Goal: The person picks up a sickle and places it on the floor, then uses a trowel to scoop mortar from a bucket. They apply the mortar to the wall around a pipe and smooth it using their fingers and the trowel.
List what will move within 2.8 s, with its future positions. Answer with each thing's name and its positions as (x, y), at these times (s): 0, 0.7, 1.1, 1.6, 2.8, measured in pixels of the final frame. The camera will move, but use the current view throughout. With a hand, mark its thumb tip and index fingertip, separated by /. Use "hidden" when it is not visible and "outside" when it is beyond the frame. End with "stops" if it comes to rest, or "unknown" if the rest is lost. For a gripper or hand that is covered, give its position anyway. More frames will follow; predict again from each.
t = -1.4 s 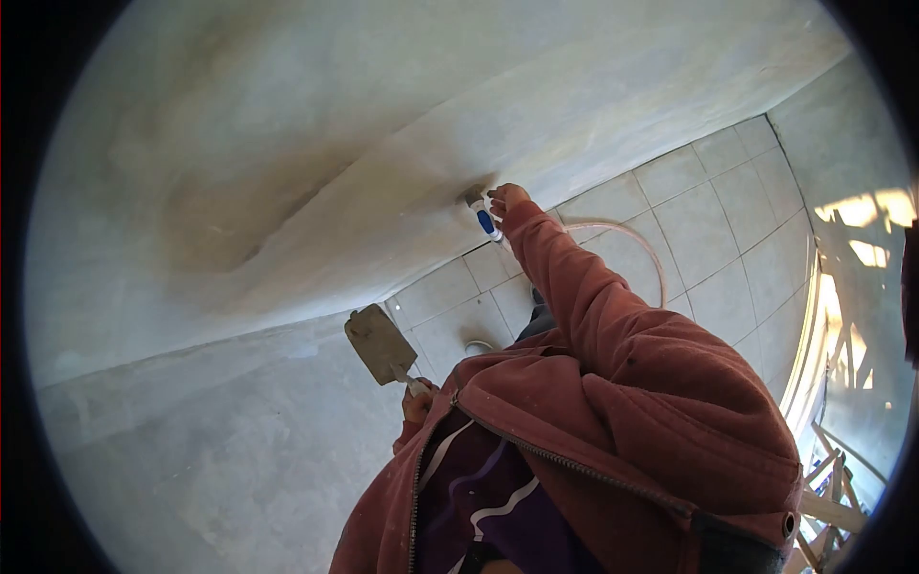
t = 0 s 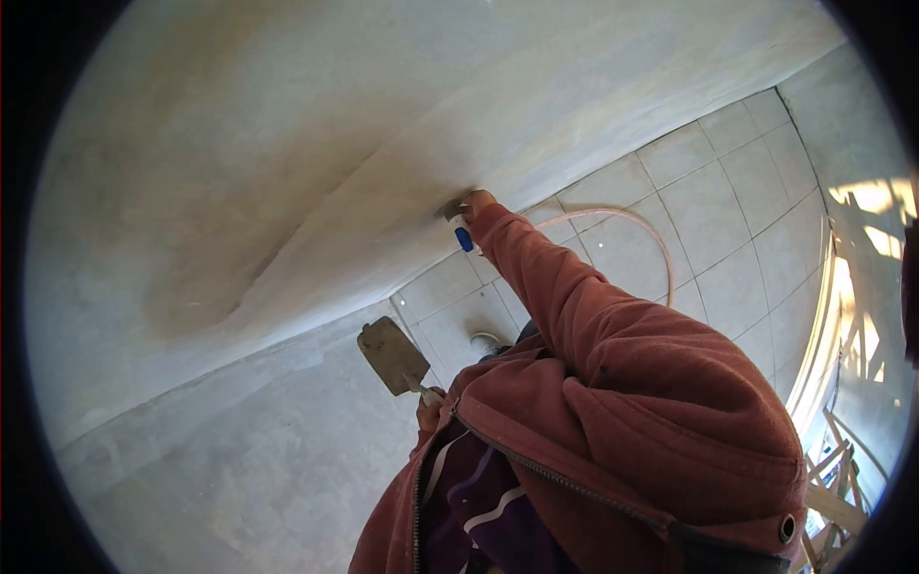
metal mortar trowel: (399, 364) (399, 362) (398, 362) (400, 363) (426, 327)
left hand: (438, 404)/(439, 392) (439, 405)/(438, 393) (438, 403)/(437, 390) (434, 409)/(435, 396) (451, 357)/(451, 351)
right hand: (465, 196)/(460, 199) (470, 205)/(469, 204) (456, 208)/(452, 208) (434, 234)/(431, 223) (441, 206)/(426, 195)

